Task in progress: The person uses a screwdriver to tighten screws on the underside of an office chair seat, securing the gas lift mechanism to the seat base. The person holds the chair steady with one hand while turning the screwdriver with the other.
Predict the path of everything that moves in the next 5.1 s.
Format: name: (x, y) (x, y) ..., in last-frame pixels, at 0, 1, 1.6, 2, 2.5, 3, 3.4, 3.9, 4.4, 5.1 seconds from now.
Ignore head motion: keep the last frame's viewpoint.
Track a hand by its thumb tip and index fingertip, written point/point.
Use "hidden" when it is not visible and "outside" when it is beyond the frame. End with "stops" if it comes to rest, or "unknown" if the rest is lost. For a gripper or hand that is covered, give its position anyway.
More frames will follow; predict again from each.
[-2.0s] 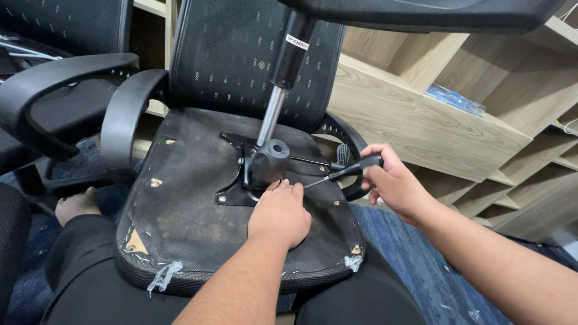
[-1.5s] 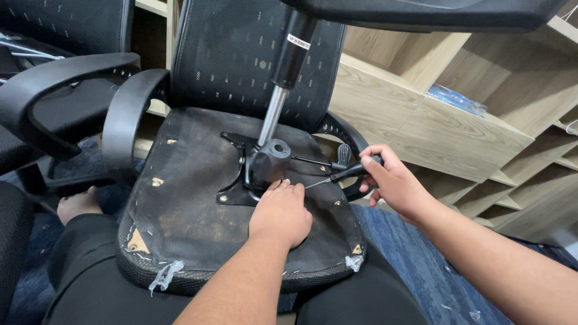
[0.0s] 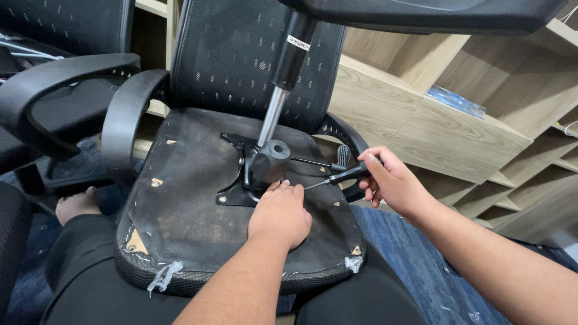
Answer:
right hand: (368, 157)/(360, 161) (369, 170)/(364, 157) (367, 157)/(358, 160) (370, 153)/(357, 161) (365, 160)/(357, 160) (372, 171)/(366, 157) (371, 170)/(366, 155) (373, 168)/(366, 162) (368, 155)/(357, 159) (371, 163)/(363, 162)

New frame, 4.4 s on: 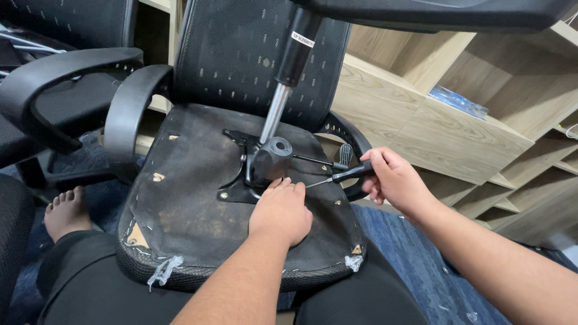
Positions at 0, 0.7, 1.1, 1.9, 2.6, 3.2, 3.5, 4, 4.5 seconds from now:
right hand: (370, 154)/(359, 158) (373, 162)/(365, 161) (372, 167)/(367, 156) (371, 157)/(362, 160) (366, 160)/(359, 154) (371, 167)/(365, 154) (373, 164)/(365, 154) (371, 165)/(368, 158) (373, 157)/(362, 159)

